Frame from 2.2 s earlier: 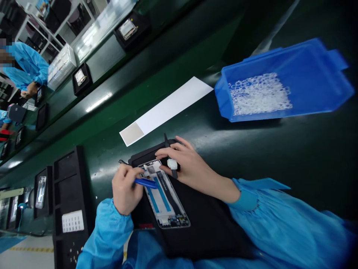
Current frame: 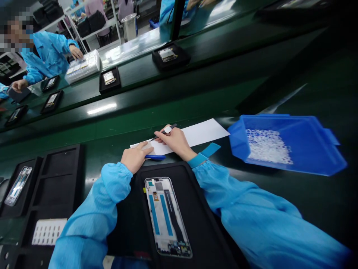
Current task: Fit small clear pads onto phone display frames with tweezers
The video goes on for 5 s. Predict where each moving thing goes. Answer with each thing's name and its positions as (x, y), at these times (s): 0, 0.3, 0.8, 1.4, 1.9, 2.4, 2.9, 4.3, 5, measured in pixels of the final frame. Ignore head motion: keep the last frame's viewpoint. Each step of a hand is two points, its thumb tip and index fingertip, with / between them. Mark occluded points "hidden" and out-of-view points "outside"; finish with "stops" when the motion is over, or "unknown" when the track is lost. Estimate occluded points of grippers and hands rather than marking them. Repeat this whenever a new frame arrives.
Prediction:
blue pen-shaped tool: (154, 157) (148, 149) (161, 167) (162, 168) (164, 170) (169, 174) (167, 173) hidden (123, 213)
black tweezers with white pad: (166, 131) (200, 134) (194, 173) (191, 174) (191, 175) (191, 176) (187, 178) hidden (351, 219)
black tray with phone frame: (176, 217) (176, 217) (176, 217) (176, 217) (176, 217) (176, 217) (176, 217) hidden outside
left hand: (147, 157)/(154, 149) (143, 152)/(150, 144) (160, 173)/(154, 179) (159, 174)/(154, 180) (158, 176)/(156, 178) (158, 175)/(158, 174) (158, 176)/(158, 174) unknown
right hand: (154, 132)/(158, 135) (178, 130)/(184, 139) (173, 170)/(179, 178) (172, 170)/(178, 179) (173, 171)/(179, 180) (173, 172)/(181, 182) (169, 173)/(178, 182) unknown

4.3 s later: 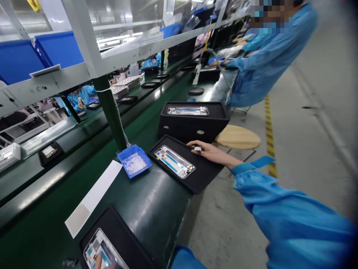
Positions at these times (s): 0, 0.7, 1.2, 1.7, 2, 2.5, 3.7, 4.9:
black tweezers with white pad: (197, 150) (150, 192) (106, 231) (75, 253) (79, 240) (90, 240) (97, 250) (105, 232)
black tray with phone frame: (185, 163) (163, 164) stops

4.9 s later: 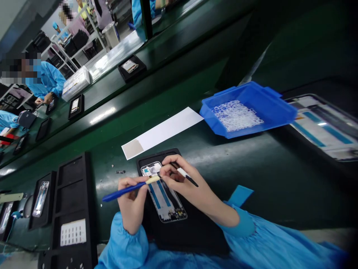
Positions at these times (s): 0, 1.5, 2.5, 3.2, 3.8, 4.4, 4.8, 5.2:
blue pen-shaped tool: (131, 189) (138, 175) (152, 179) (164, 190) (163, 184) (145, 155) stops
black tweezers with white pad: (182, 173) (172, 176) (173, 172) (173, 174) (193, 141) (148, 130) stops
left hand: (145, 183)/(135, 185) (147, 173)/(142, 171) (156, 174)/(159, 172) (149, 182)/(157, 173) (148, 180)/(157, 171) (135, 156)/(141, 148) stops
right hand: (162, 175)/(163, 168) (173, 170)/(162, 165) (174, 170)/(162, 165) (170, 171)/(161, 167) (177, 142)/(169, 141) (140, 134)/(143, 136) stops

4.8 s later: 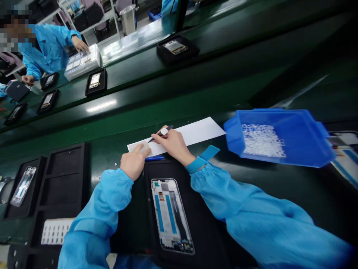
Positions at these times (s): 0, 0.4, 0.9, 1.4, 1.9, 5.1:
blue pen-shaped tool: (154, 158) (154, 157) (155, 162) (164, 169) (165, 170) (242, 230)
black tweezers with white pad: (163, 132) (165, 133) (205, 177) (202, 182) (201, 181) hidden
black tray with phone frame: (179, 215) (179, 215) (179, 215) (179, 215) (179, 215) outside
left hand: (142, 157)/(149, 150) (142, 157)/(150, 149) (159, 165)/(157, 168) (166, 175)/(162, 178) (167, 175)/(162, 179) (259, 236)/(244, 198)
right hand: (152, 135)/(157, 138) (154, 133)/(158, 136) (184, 171)/(187, 178) (184, 175)/(187, 183) (183, 174)/(186, 183) unknown

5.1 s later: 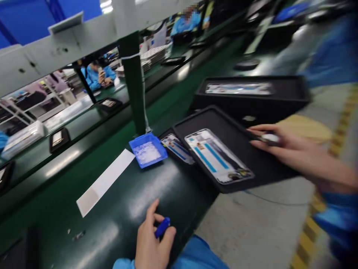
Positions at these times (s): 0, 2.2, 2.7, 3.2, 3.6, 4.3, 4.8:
blue pen-shaped tool: (162, 227) (193, 127) (205, 122) (141, 147) (101, 261) outside (68, 233)
black tweezers with white pad: (268, 139) hidden hidden (249, 153) (187, 183) (144, 191) (117, 195)
black tray with phone frame: (232, 152) (192, 141) (192, 141) (192, 141) (192, 141) hidden hidden
stack of black trays with phone frames: (249, 92) hidden (234, 85) (172, 128) (142, 229) (129, 247) (129, 247)
left hand: (168, 225)/(156, 200) (211, 128)/(197, 122) (224, 119)/(208, 119) (162, 141)/(152, 137) (116, 261)/(108, 232) (74, 260)/(77, 253) (69, 236)/(70, 233)

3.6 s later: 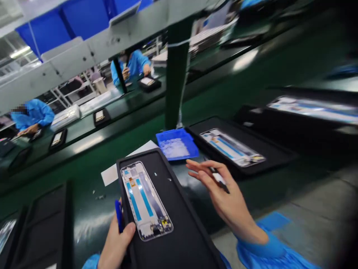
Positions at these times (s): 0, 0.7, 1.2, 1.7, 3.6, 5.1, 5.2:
blue pen-shaped tool: (119, 215) (92, 216) (93, 192) (106, 195) (103, 204) (111, 187) (112, 186)
black tweezers with white pad: (217, 178) (166, 174) (140, 173) (130, 184) (138, 186) stops
stack of black trays with phone frames: (157, 205) (144, 216) stops
left hand: (132, 217)/(125, 200) (98, 209)/(100, 206) (94, 195)/(95, 193) (118, 192)/(119, 186) (91, 194)/(110, 205) (118, 188)/(116, 184) (119, 188)/(118, 183)

